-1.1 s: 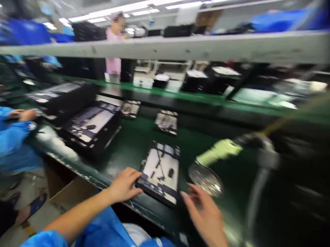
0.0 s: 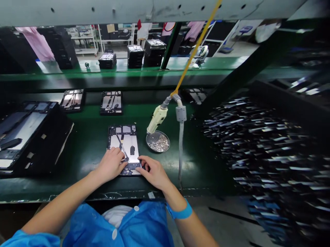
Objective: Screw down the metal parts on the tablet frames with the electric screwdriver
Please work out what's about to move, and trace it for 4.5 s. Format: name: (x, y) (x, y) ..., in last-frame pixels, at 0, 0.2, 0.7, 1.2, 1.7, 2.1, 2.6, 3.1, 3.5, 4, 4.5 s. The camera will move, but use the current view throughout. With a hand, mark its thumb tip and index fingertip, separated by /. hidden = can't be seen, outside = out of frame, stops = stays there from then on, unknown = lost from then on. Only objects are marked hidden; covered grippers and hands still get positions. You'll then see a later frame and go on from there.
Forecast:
pale green electric screwdriver: (157, 119) (157, 119) (157, 119) (157, 119) (159, 115) (166, 126) (167, 126) (164, 126) (142, 129) (143, 132) (167, 125)
black tablet frame with silver plate: (123, 149) (124, 149) (123, 149) (124, 148) (128, 132) stops
left hand: (126, 162)/(124, 161) (126, 161)/(125, 162) (120, 175)/(126, 171) (120, 175)/(126, 172) (128, 151)/(130, 150) stops
right hand: (137, 168)/(137, 159) (137, 166)/(137, 159) (137, 165)/(137, 160) (141, 164)/(140, 158) (148, 114)/(153, 111) (157, 125)/(162, 123) (158, 125)/(163, 124) (157, 125)/(161, 123) (134, 133)/(139, 128) (131, 136)/(136, 131) (159, 124)/(164, 123)

